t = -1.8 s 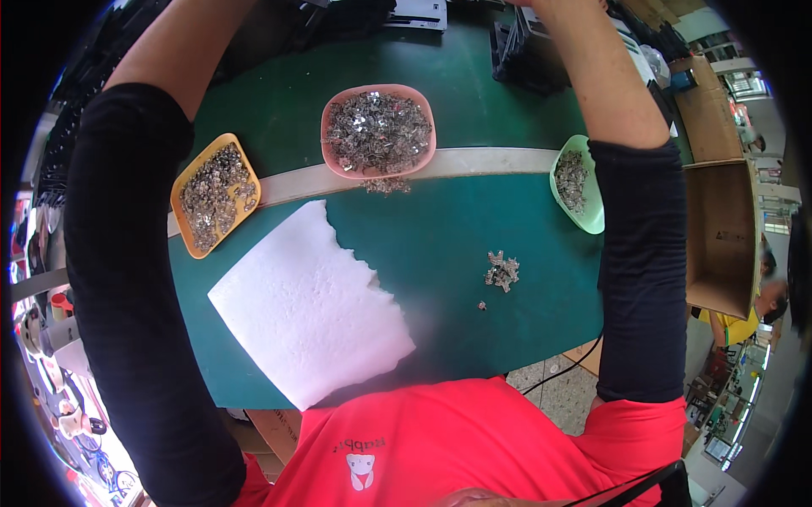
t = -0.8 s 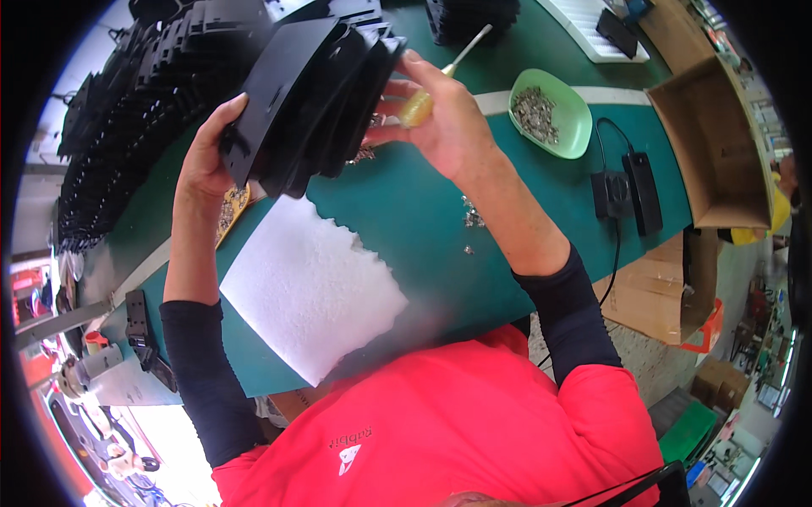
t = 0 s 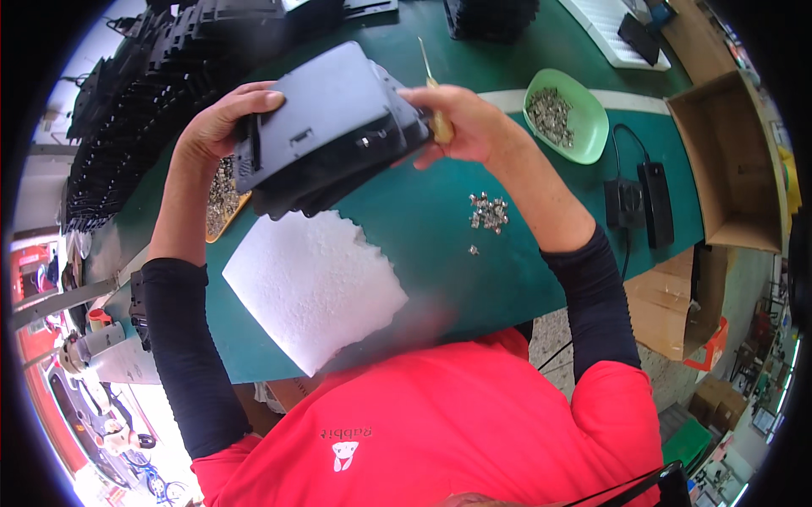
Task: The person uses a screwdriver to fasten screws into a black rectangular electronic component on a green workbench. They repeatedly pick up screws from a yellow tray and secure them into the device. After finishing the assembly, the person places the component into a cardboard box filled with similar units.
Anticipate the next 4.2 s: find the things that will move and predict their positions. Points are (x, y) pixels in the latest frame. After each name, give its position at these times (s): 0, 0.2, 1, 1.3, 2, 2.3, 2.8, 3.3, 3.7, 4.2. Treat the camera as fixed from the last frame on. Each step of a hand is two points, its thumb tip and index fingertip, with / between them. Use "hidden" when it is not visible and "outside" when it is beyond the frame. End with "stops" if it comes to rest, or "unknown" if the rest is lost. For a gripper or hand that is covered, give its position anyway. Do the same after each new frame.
stack of black plastic panels: (330, 129) (333, 116) (295, 4) (295, 1) hidden hidden hidden hidden hidden hidden
yellow-handled screwdriver: (435, 104) (442, 115) (357, 2) (335, 5) (324, 14) (355, 27) (368, 156) (321, 222) (340, 234) (340, 239)
black rectangular slotted panel: hidden hidden hidden hidden hidden hidden (147, 324) (147, 324) (154, 299) (172, 293)
left hand: (273, 91)/(284, 88) (296, 76)/(304, 74) outside outside outside outside (265, 165)/(265, 144) (168, 323)/(161, 321) (144, 289)/(138, 306) (167, 288)/(160, 296)
right hand: (401, 92)/(385, 113) (416, 98)/(396, 111) outside outside outside/(301, 7) (325, 10)/(325, 22) (320, 132)/(325, 144) (316, 241)/(314, 238) (331, 250)/(334, 246) (330, 257)/(331, 253)

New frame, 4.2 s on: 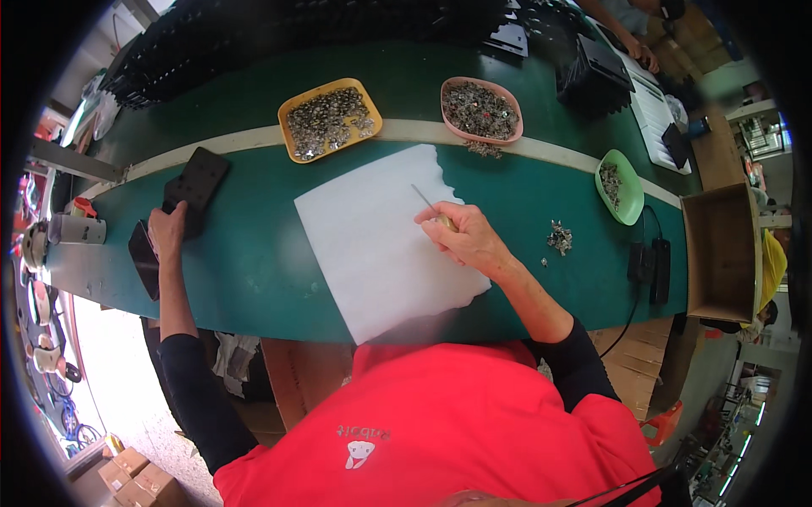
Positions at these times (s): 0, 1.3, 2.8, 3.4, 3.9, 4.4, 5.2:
yellow-handled screwdriver: (439, 214) (555, 258) (563, 216) (513, 191) (478, 198) (468, 205) (470, 190)
black rectangular slotted panel: (181, 213) (420, 224) (437, 236) (442, 252) stops
left hand: (182, 203)/(166, 210) (442, 234)/(447, 189) (428, 233)/(418, 195) (435, 232)/(412, 203) (440, 233)/(416, 213) (442, 237)/(417, 209) (442, 232)/(431, 199)
right hand: (425, 225)/(420, 224) (544, 262)/(546, 253) (558, 224)/(562, 219) (490, 203)/(489, 203) (465, 208)/(467, 193) (456, 211)/(461, 197) (459, 201)/(464, 192)

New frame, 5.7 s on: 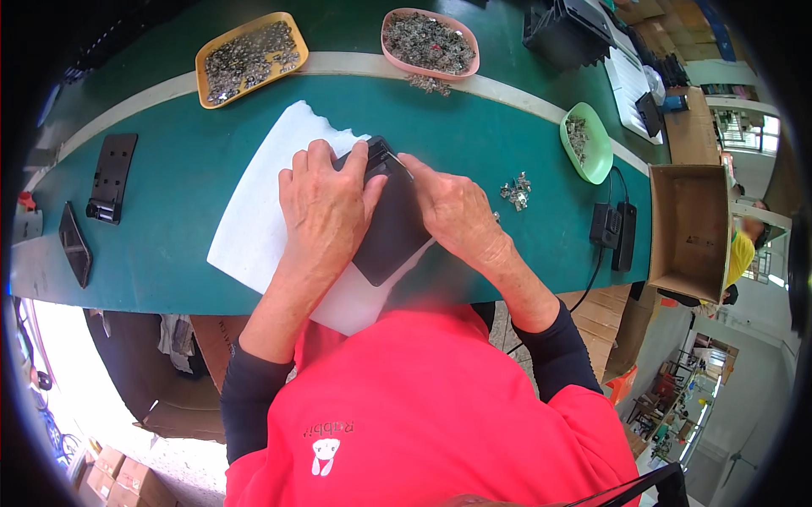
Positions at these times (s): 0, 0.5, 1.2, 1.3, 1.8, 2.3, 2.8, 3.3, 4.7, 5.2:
left hand: (374, 180)/(361, 144) (375, 180)/(363, 144) (379, 182)/(363, 145) (380, 183)/(361, 148) (381, 181)/(361, 148) (385, 184)/(365, 155) (385, 185)/(364, 155) (384, 184)/(363, 164) stops
right hand: (424, 185)/(408, 160) (425, 188)/(408, 157) (425, 196)/(413, 163) (422, 193)/(412, 164) (418, 171)/(407, 155) (417, 187)/(402, 157) (421, 191)/(400, 155) (404, 192)/(404, 159) (432, 177)/(415, 156) (431, 193)/(415, 158)

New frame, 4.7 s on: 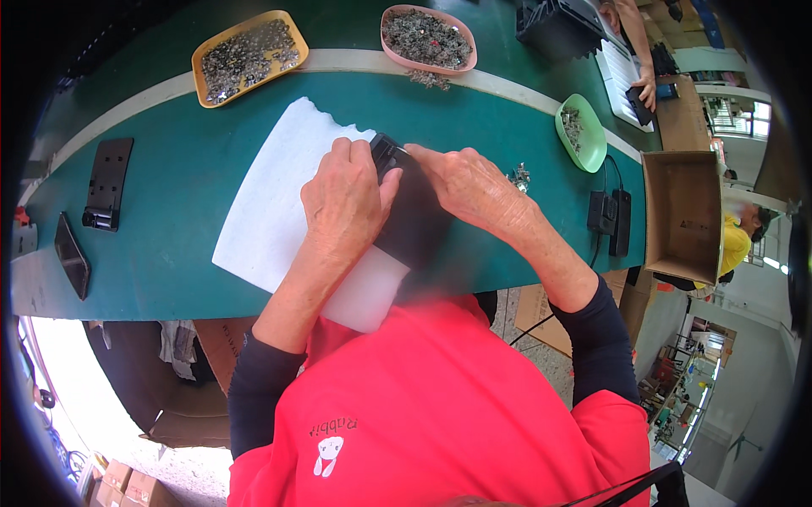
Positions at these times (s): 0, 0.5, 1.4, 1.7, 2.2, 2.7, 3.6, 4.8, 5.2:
yellow-handled screwdriver: (405, 151) (400, 152) (401, 152) (455, 124) (442, 92) (458, 123) (435, 138) (422, 116) (420, 119)
black rectangular slotted panel: (403, 207) (401, 207) (408, 203) (377, 218) (351, 220) (351, 220) (354, 218) (356, 171) (355, 169)
white foam sheet: (320, 214) (320, 214) (320, 214) (302, 207) (305, 184) stops
left hand: (391, 174)/(363, 162) (392, 175)/(364, 162) (393, 176)/(365, 156) (368, 171)/(352, 154) (299, 110)/(294, 109) (262, 60)/(263, 61) (301, 227)/(302, 220) (341, 136)/(341, 131) (354, 150)/(355, 145)
right hand: (434, 169)/(416, 149) (434, 186)/(417, 151) (428, 163)/(424, 168) (449, 135)/(449, 140) (440, 93)/(444, 91) (444, 125)/(447, 126) (408, 152)/(409, 149) (391, 138)/(391, 137) (392, 137)/(394, 134)

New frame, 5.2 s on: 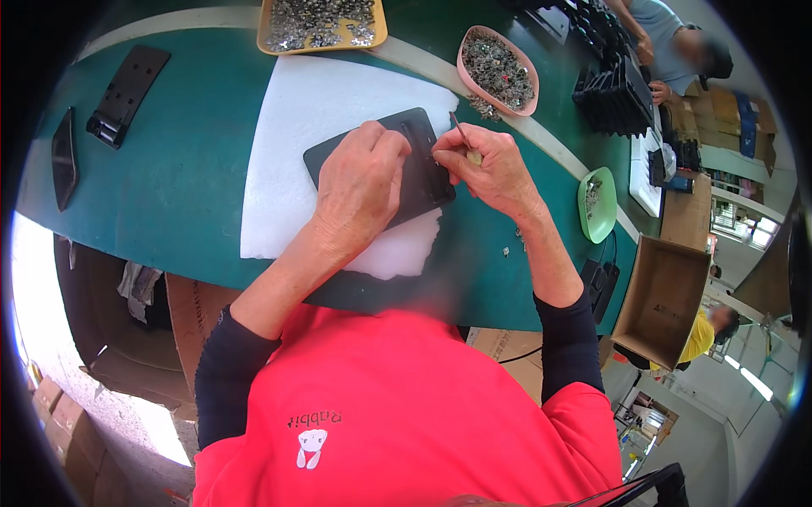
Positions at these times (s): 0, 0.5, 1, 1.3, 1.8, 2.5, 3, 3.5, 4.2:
yellow-handled screwdriver: (468, 147) (470, 147) (457, 155) (453, 156) (430, 172) (460, 134) (449, 139) (446, 140) (434, 134)
left hand: (396, 155)/(399, 150) (395, 155)/(399, 150) (393, 158)/(399, 151) (393, 158)/(400, 150) (394, 155)/(399, 147) (385, 145)/(390, 134) (384, 139)/(385, 126) (380, 123)/(389, 111) (383, 114)/(387, 110)
right hand: (436, 154)/(438, 151) (436, 155)/(438, 157) (442, 155)/(441, 149) (447, 155)/(445, 147) (452, 167)/(448, 156) (434, 160)/(444, 152) (428, 156)/(435, 150) (427, 158)/(431, 153) (420, 156)/(425, 152)

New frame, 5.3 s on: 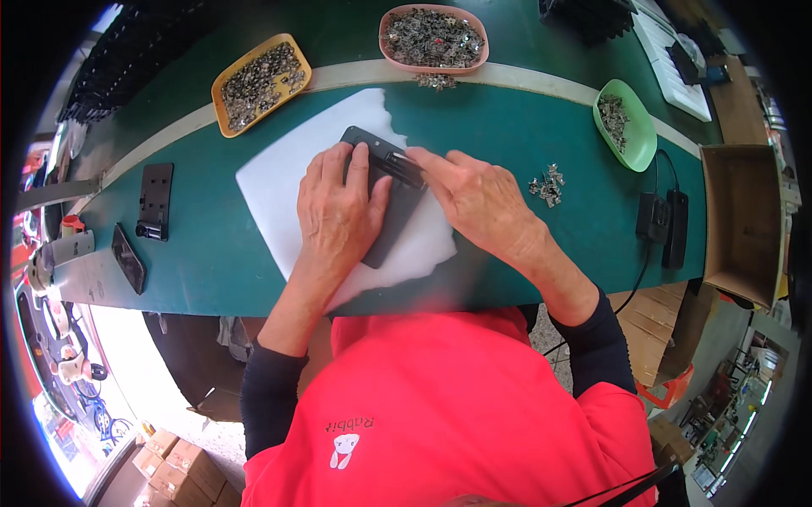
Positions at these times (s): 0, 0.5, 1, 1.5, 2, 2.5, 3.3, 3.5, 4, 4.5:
left hand: (376, 181)/(368, 142) (381, 195)/(387, 160) (379, 195)/(366, 162) (387, 200)/(364, 164) (390, 195)/(373, 158) (387, 195)/(373, 161) (389, 198)/(381, 164) (387, 193)/(387, 163) (377, 194)/(366, 163) (364, 199)/(348, 164)
right hand: (437, 176)/(428, 156) (442, 184)/(422, 162) (437, 186)/(416, 162) (430, 193)/(415, 164) (431, 174)/(436, 173) (441, 181)/(425, 166) (424, 193)/(424, 181) (421, 184)/(417, 172) (438, 175)/(432, 166) (438, 166)/(432, 158)

